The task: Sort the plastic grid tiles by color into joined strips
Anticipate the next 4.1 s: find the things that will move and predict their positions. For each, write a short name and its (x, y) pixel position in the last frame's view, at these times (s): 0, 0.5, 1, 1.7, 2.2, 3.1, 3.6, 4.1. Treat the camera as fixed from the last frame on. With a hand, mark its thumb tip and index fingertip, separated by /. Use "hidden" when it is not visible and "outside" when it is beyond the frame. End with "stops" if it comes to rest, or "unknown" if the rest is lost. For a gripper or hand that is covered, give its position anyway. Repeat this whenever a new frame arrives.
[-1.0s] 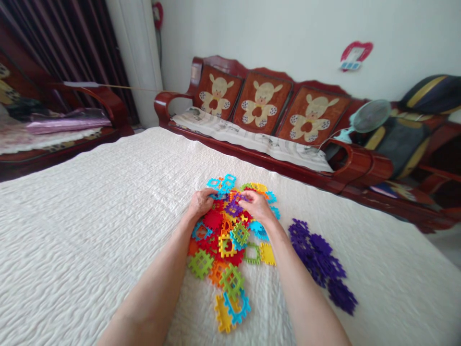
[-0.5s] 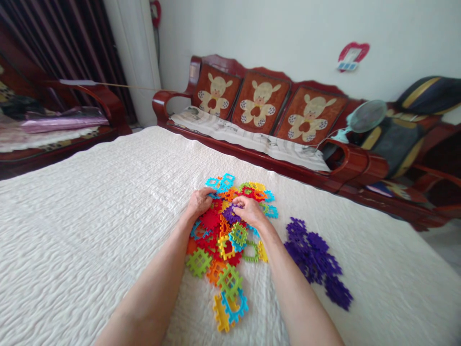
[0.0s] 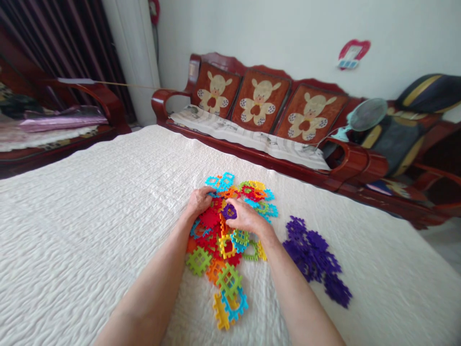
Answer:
purple grid tile: (229, 211) (273, 209) (298, 228) hidden hidden hidden hidden hidden
purple open-frame tile: hidden hidden hidden hidden hidden hidden (260, 226) (270, 229)
pile of multicolored grid tiles: (225, 240) (225, 240) (225, 240) (230, 236) (231, 237) (244, 243) (240, 244) (239, 244)
left hand: (208, 197)/(217, 191) (207, 197)/(217, 192) (212, 197)/(219, 196) (213, 203)/(219, 201) (221, 204)/(222, 199) (241, 209)/(238, 214) (255, 227)/(256, 232) (236, 217)/(240, 209)
right hand: (229, 222)/(225, 204) (270, 216)/(269, 198) (301, 224)/(302, 211) (266, 236)/(260, 227) (268, 234)/(265, 223) (266, 235)/(263, 219) (263, 233)/(261, 220) (277, 232)/(275, 223)

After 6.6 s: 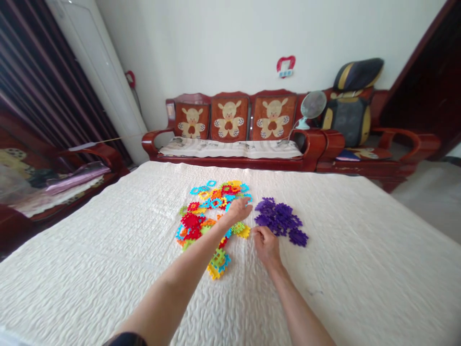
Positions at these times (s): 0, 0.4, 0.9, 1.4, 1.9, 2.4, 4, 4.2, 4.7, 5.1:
pile of multicolored grid tiles: (213, 219) (212, 217) (211, 210) (209, 213) (206, 210) (207, 211) stops
solid yellow square tile: (215, 270) (215, 270) (215, 270) (218, 261) hidden hidden hidden hidden (204, 244) (204, 244)
solid yellow square tile: (244, 232) (244, 232) (244, 232) (244, 232) (241, 221) hidden (224, 217) stops
left hand: (250, 206)/(252, 200) (238, 270)/(244, 247) (231, 224)/(234, 219) (223, 274)/(229, 252) (247, 218)/(249, 210) (244, 205)/(246, 202) (251, 208)/(254, 206) (252, 205)/(254, 204) (202, 187)/(204, 190) (185, 193)/(189, 199)

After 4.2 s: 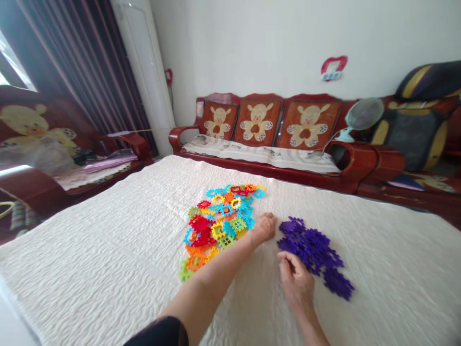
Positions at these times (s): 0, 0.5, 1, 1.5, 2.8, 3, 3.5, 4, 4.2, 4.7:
pile of multicolored grid tiles: (218, 223) (224, 222) (222, 223) (224, 223) (235, 214) (236, 214) (231, 213) (229, 214) stops
solid yellow square tile: hidden (213, 257) (213, 257) (213, 257) (227, 236) hidden hidden hidden hidden hidden
solid light blue square tile: hidden hidden hidden hidden hidden hidden (264, 214) (278, 215) (284, 215) (279, 216)
left hand: (275, 223)/(277, 222) (220, 191)/(221, 194) (202, 195)/(204, 201) (200, 268)/(202, 231) (227, 251)/(228, 223) (243, 246)/(245, 225) (267, 235)/(272, 232) (275, 227)/(283, 228) (278, 229)/(289, 224) (281, 229)/(290, 230)
right hand: (284, 260)/(279, 256) (282, 260)/(277, 257) (282, 259)/(277, 257) (282, 261)/(276, 258) (282, 261)/(277, 258) (283, 261)/(277, 258) (286, 261)/(278, 258) (288, 264)/(281, 260) (305, 247)/(297, 239) (307, 234)/(302, 236)

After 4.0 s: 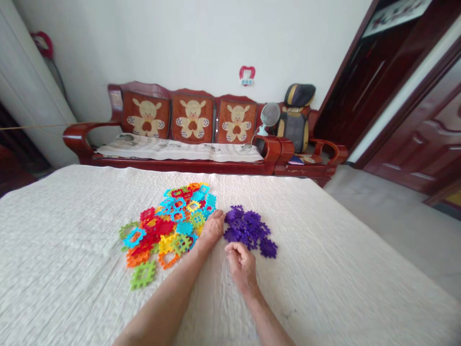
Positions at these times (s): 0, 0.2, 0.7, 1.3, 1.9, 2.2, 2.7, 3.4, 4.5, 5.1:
pile of purple grid tiles: (247, 229) (247, 229) (246, 235) (247, 238) (249, 239) (249, 239) (249, 239) (249, 239) (251, 236) (252, 236)
purple triangular tile: hidden hidden hidden hidden (243, 214) (246, 212) (247, 204) (239, 205) stops
left hand: (220, 220)/(227, 218) (223, 221)/(231, 212) (225, 220)/(232, 218) (225, 219)/(231, 213) (229, 221)/(233, 217) (227, 223)/(233, 225) (227, 223)/(233, 225) (226, 223)/(232, 225) (222, 220)/(229, 208) (229, 221)/(233, 217)
right hand: (232, 252)/(226, 251) (243, 231)/(236, 226) (245, 217)/(241, 220) (240, 221)/(237, 215) (247, 218)/(244, 215) (249, 215)/(247, 212) (248, 202)/(250, 201) (254, 221)/(253, 209) (272, 231)/(272, 223) (277, 228)/(273, 223)

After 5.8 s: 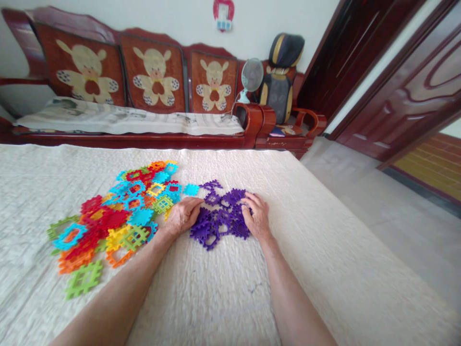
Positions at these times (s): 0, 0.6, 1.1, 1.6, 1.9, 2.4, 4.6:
left hand: (199, 206)/(205, 202) (199, 207)/(205, 203) (200, 207)/(205, 205) (200, 207)/(206, 206) (207, 223)/(208, 216) (197, 216)/(201, 214) unknown
right hand: (244, 206)/(240, 200) (238, 208)/(232, 206) (239, 216)/(239, 208) (246, 209)/(242, 204) (225, 224)/(223, 209) (230, 221)/(223, 216) (230, 209)/(222, 203)

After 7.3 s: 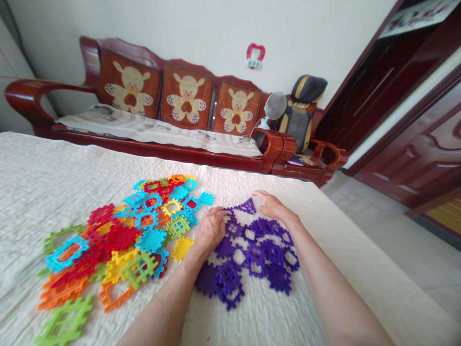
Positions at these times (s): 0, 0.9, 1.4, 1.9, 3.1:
left hand: (220, 220)/(229, 214) (220, 220)/(229, 214) (213, 214)/(222, 206) (213, 213)/(222, 206) (211, 213)/(216, 202)
right hand: (261, 208)/(249, 196) (248, 209)/(246, 206) (245, 211)/(239, 204) (226, 215)/(223, 211) (233, 216)/(227, 210)

